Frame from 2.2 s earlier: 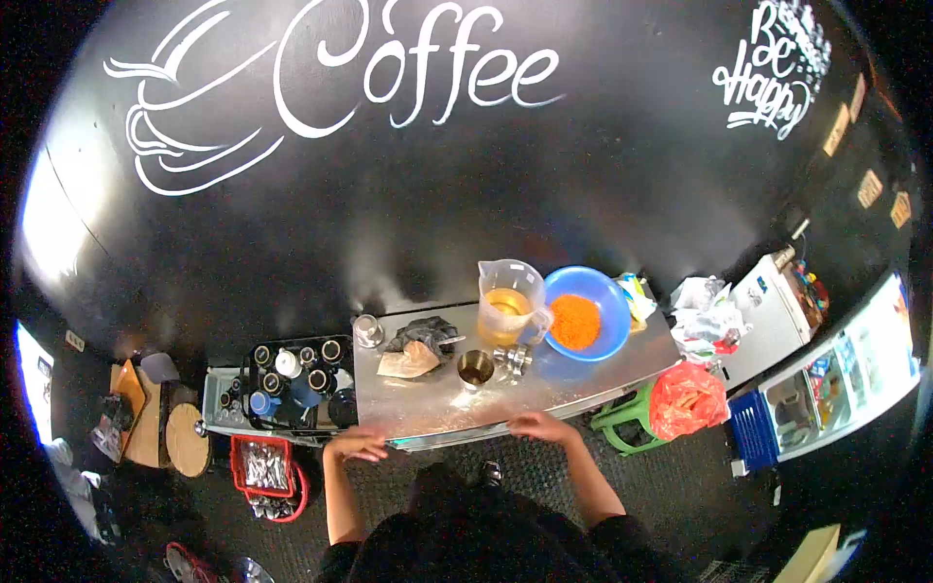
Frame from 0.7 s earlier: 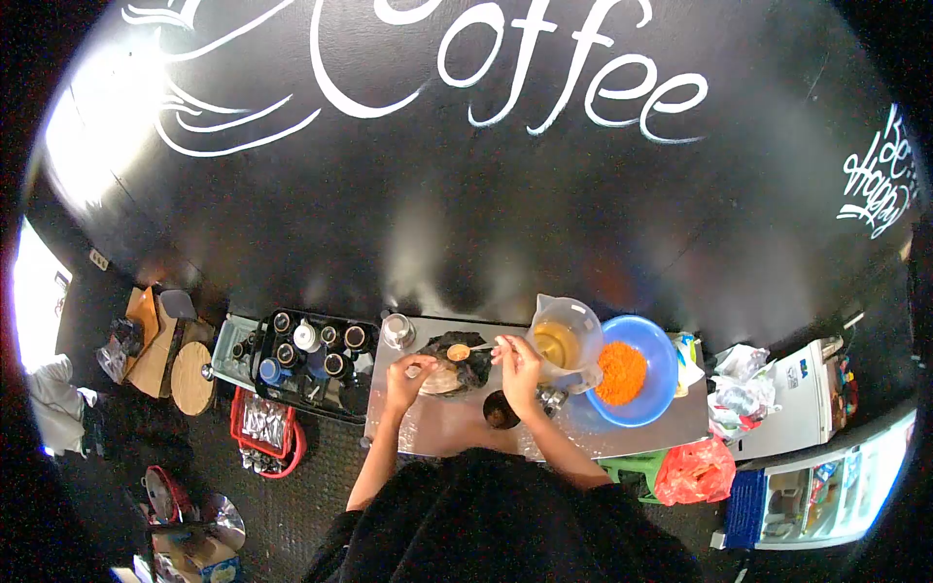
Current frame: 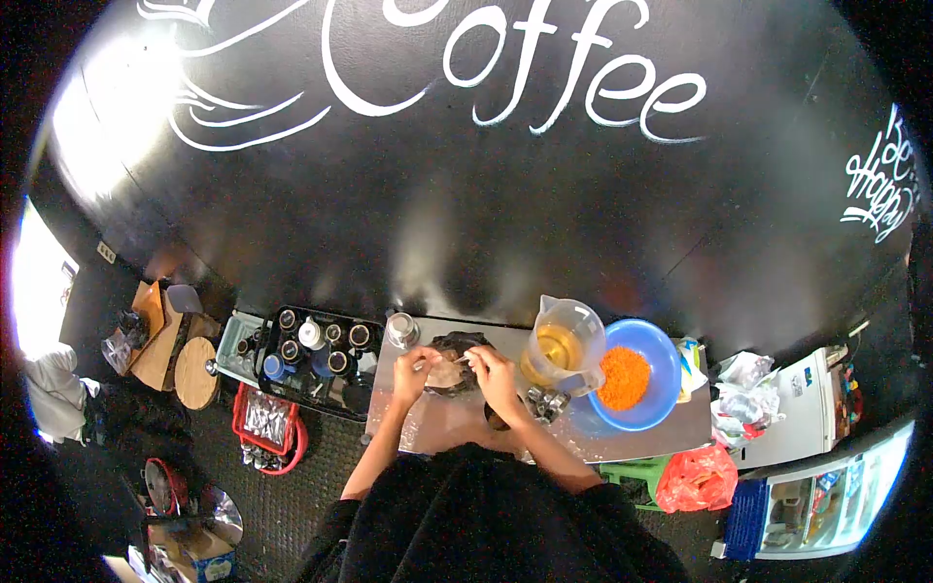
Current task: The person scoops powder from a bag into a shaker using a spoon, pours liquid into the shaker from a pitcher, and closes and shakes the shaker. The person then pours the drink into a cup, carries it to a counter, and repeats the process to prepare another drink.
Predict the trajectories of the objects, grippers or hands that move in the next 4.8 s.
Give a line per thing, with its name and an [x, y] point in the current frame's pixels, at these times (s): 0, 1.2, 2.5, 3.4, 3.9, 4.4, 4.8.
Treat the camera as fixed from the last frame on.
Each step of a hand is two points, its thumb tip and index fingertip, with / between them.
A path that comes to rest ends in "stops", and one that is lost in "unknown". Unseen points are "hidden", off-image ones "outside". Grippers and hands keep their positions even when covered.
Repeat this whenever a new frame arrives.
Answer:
metal spoon: [461, 360] hidden [483, 349] [457, 364] [490, 348] [497, 347] [498, 351]
left hand: [438, 358]/[436, 356] [422, 355]/[421, 352] [432, 349]/[430, 345] [436, 352]/[434, 344] [427, 353]/[427, 345] [418, 359]/[416, 350] [420, 359]/[418, 351]
right hand: [476, 354]/[474, 350] [462, 357]/[463, 354] [496, 336]/[493, 342] [468, 368]/[464, 364] [506, 337]/[500, 341] [529, 336]/[521, 340] [530, 341]/[521, 346]

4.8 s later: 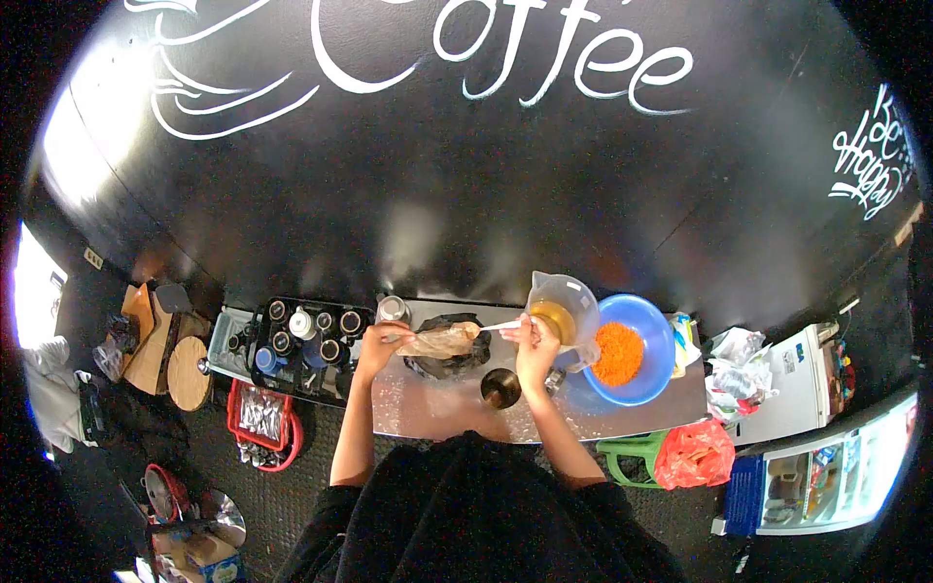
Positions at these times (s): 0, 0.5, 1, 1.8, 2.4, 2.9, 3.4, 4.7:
metal spoon: [493, 328] [518, 344] [517, 388] [513, 383] [513, 387] [526, 341] [458, 335] [465, 331]
clear bag of tan powder: [439, 343] [438, 341] [438, 342] [440, 344] [441, 344] [441, 344] [425, 352] [421, 358]
left hand: [413, 340]/[411, 333] [414, 336]/[411, 333] [420, 329]/[420, 325] [420, 332]/[421, 327] [421, 332]/[422, 327] [422, 337]/[423, 332] [412, 340]/[410, 334] [515, 413]/[495, 371]
right hand: [524, 316]/[515, 322] [560, 334]/[551, 340] [524, 396]/[522, 389] [525, 384]/[521, 382] [524, 376]/[520, 376] [564, 339]/[553, 341] [479, 310]/[472, 318] [582, 329]/[588, 347]

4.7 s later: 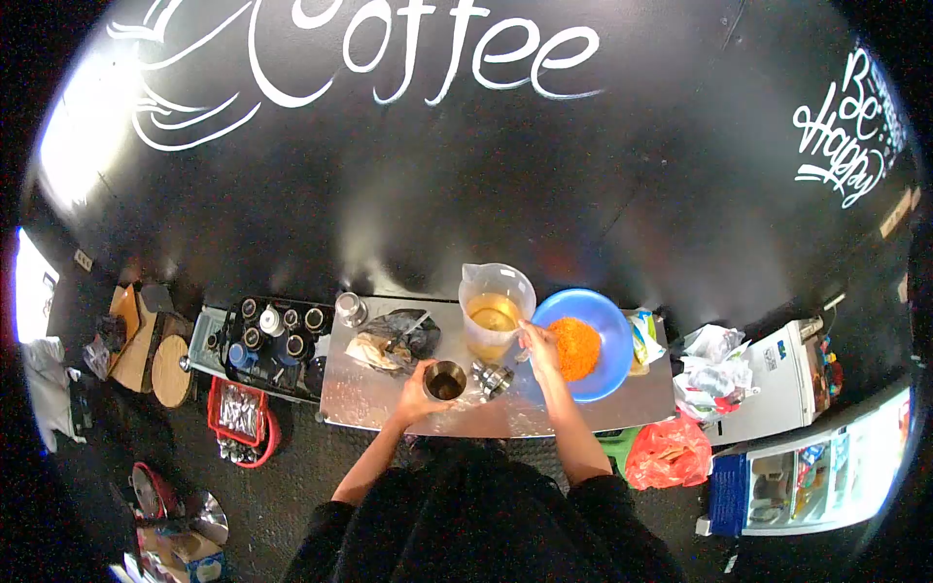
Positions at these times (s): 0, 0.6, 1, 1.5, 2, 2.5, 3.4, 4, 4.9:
clear plastic pitcher: [494, 310] [507, 353] [506, 391] [500, 397] [498, 399] [497, 402] [494, 403] stops
right hand: [522, 323]/[529, 340] [554, 362]/[554, 372] [529, 399]/[539, 401] [510, 402]/[536, 408] [500, 403]/[527, 406] [497, 404]/[526, 408] [493, 404]/[526, 411] [490, 405]/[522, 412] [489, 406]/[519, 414]

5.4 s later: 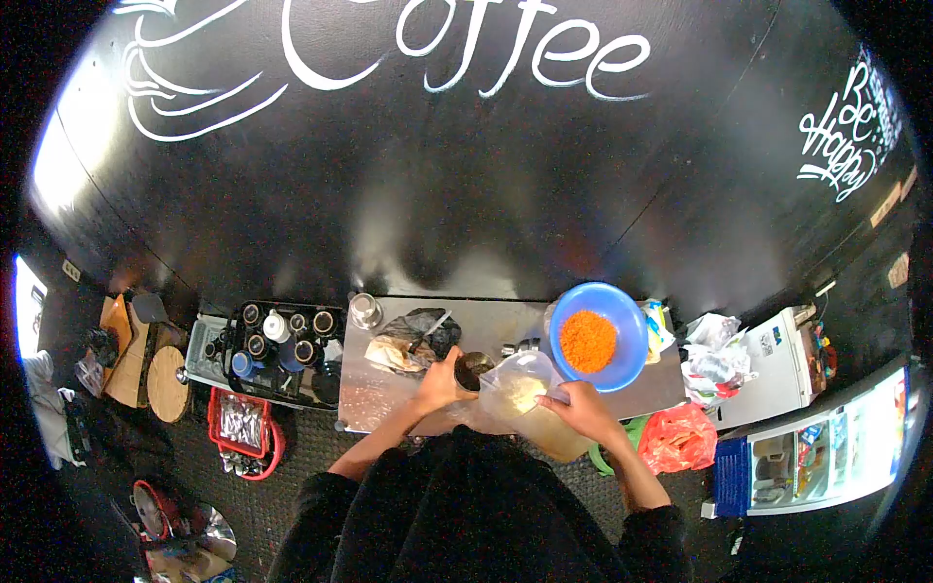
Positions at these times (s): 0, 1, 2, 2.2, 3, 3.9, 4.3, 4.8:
steel shaker body: [472, 372] [466, 377] [466, 376] [466, 378] [467, 380] [546, 408] [588, 424] [606, 421]
steel shaker lid: [520, 347] [520, 347] [520, 347] [520, 347] [526, 363] [650, 404] [692, 415] [714, 413]
clear plastic pitcher: [531, 401] [502, 295] [505, 301] [501, 303] [509, 307] stops
left hand: [479, 394]/[460, 358] [473, 401]/[453, 362] [474, 397]/[455, 364] [473, 398]/[454, 365] [484, 406]/[459, 367] [565, 428]/[543, 384] [603, 439]/[581, 384] [621, 433]/[597, 378]
right hand: [536, 400]/[563, 406] [542, 306]/[543, 329] [541, 304]/[540, 315] [542, 306]/[538, 312] [510, 365]/[510, 356] [586, 393]/[600, 349] [616, 400]/[621, 364] [630, 394]/[647, 356]

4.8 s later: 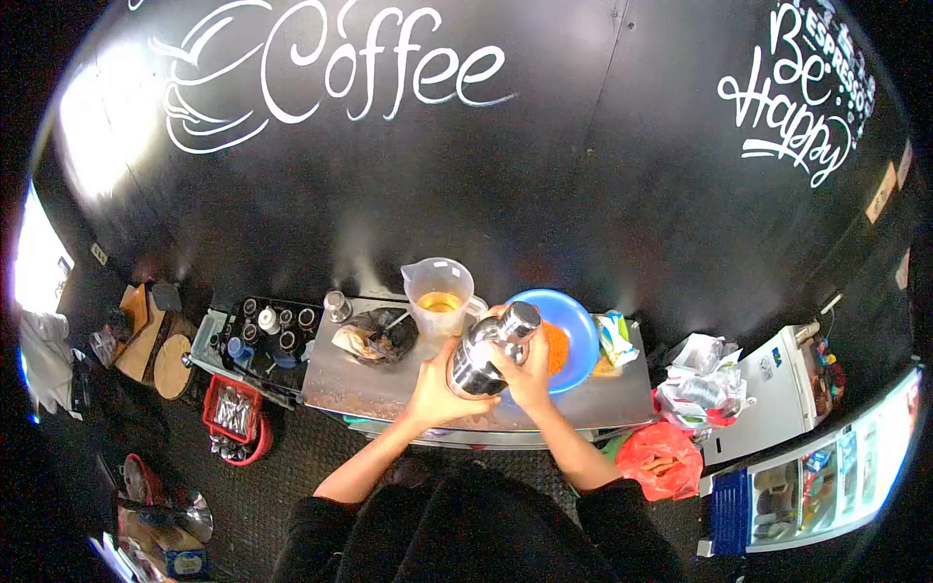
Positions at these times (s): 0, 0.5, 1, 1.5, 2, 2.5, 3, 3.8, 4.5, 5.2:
steel shaker body: [469, 377] [483, 383] [484, 380] [532, 361] [503, 363] [472, 343] [458, 364] [477, 356] [483, 353] [482, 369]
steel shaker lid: [504, 334] [510, 331] [502, 327] [570, 320] [565, 336] [477, 302] [455, 291] [491, 292] [487, 336] [509, 370]
left hand: [494, 399]/[471, 341] [504, 408]/[495, 354] [509, 394]/[484, 341] [411, 332]/[390, 300] [404, 324]/[401, 301] [491, 386]/[466, 318] [467, 385]/[475, 346] [495, 373]/[489, 348] [400, 320]/[422, 320] [417, 334]/[435, 339]
right hand: [485, 348]/[506, 313] [491, 379]/[505, 314] [478, 378]/[522, 310] [551, 351]/[601, 305] [522, 377]/[555, 301] [448, 361]/[492, 270] [469, 346]/[464, 253] [480, 338]/[505, 263] [462, 371]/[502, 315] [455, 396]/[491, 335]

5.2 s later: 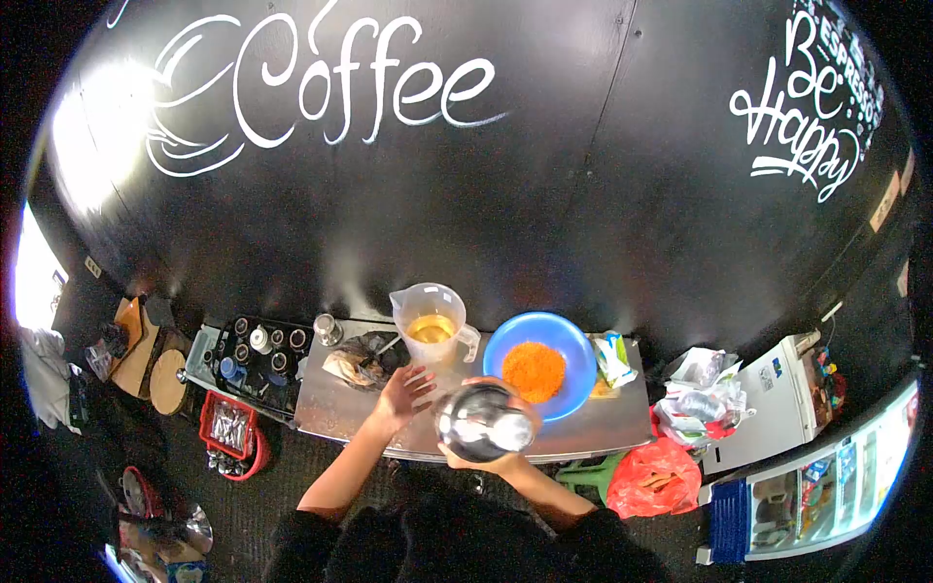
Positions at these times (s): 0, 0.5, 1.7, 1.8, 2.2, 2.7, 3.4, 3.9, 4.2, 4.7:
steel shaker body: [469, 423] [450, 397] [428, 389] [423, 392] [404, 407] [382, 408] [395, 405] [400, 406] [413, 403] [413, 412]
steel shaker lid: [497, 426] [459, 373] [445, 389] [444, 454] [419, 471] [399, 466] [418, 435] [429, 460] [440, 455] [431, 432]
left hand: [407, 366]/[426, 369] [432, 374]/[463, 380] [410, 351]/[435, 350] [417, 348]/[440, 346] [391, 368]/[416, 364] [366, 370]/[391, 364] [379, 370]/[405, 373] [370, 372]/[393, 370] [393, 365]/[416, 367] [397, 379]/[415, 382]
right hand: [443, 448]/[478, 389] [432, 415]/[477, 354] [421, 420]/[427, 366] [423, 450]/[427, 433] [413, 475]/[405, 465] [396, 460]/[383, 460] [411, 444]/[403, 430] [414, 461]/[408, 454] [419, 453]/[422, 430] [418, 429]/[423, 403]

